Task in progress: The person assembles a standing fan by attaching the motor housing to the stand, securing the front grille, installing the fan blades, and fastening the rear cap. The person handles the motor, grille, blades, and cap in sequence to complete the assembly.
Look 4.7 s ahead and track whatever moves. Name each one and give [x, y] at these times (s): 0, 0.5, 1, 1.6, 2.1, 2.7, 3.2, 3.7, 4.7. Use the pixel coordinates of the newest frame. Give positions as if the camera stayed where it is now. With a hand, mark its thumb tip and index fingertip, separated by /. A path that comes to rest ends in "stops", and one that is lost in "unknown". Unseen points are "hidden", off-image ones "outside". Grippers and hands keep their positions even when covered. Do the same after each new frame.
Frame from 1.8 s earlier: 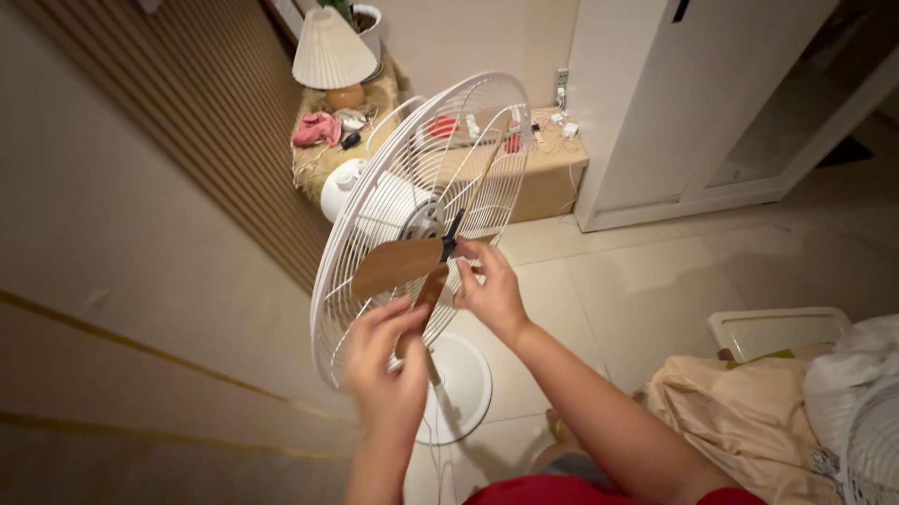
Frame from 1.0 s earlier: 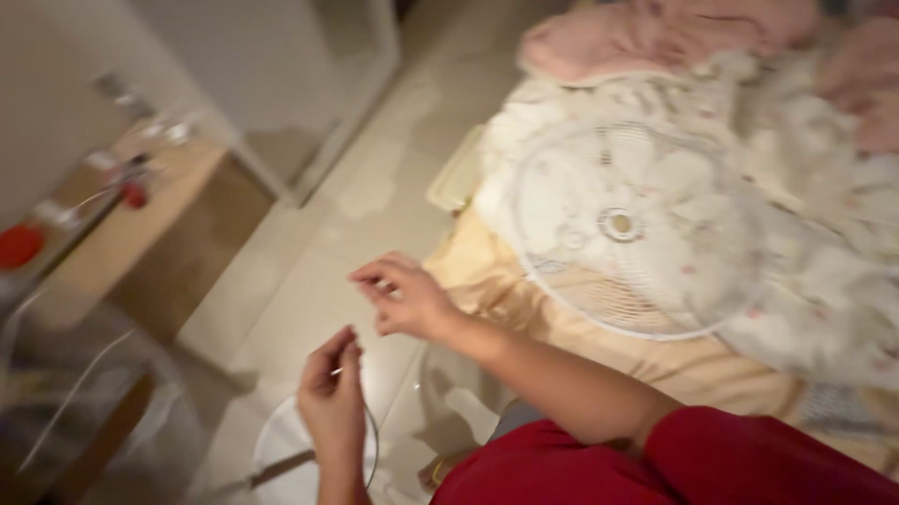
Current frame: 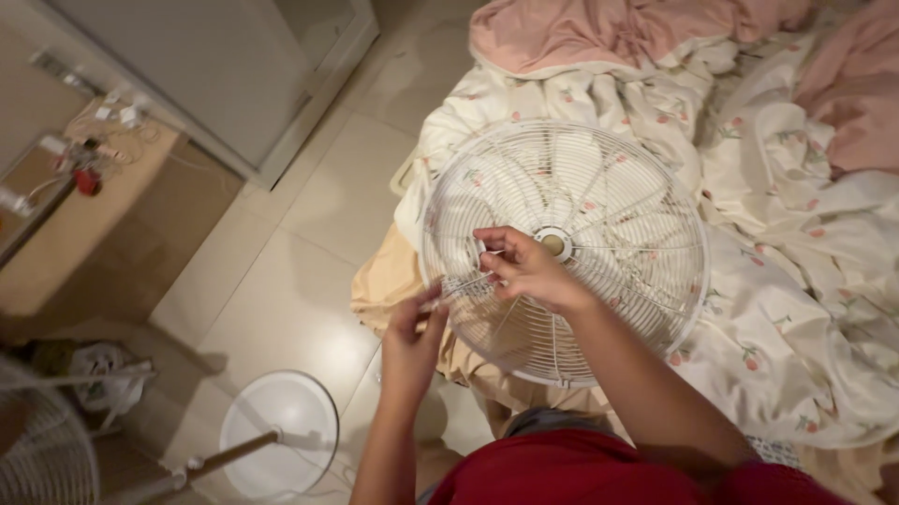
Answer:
white round blade cap: [479, 252] [357, 324] [159, 431] outside outside outside outside outside outside
left hand: [447, 308]/[439, 288] [362, 358]/[314, 319] [164, 466]/[119, 447] outside outside outside outside outside outside
right hand: [483, 262]/[472, 241] [385, 312]/[362, 294] [200, 403]/[186, 388] [15, 493]/[10, 447] outside outside/[4, 443] outside outside outside/[21, 429]

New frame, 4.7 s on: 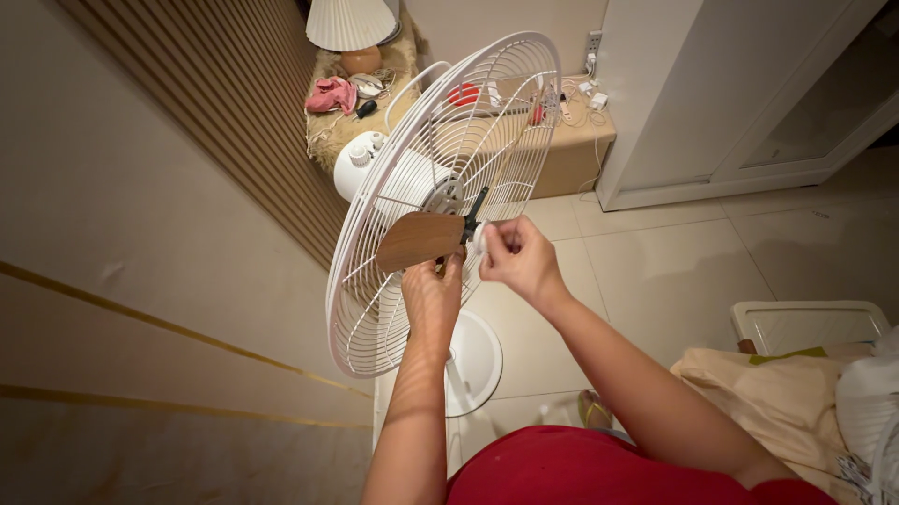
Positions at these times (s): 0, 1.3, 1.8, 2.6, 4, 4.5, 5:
right hand: [483, 234]/[493, 240] [474, 252]/[490, 233] [478, 245]/[491, 235] [475, 255]/[485, 240] [480, 236]/[494, 225] [477, 244]/[486, 228] [491, 236]/[498, 229]

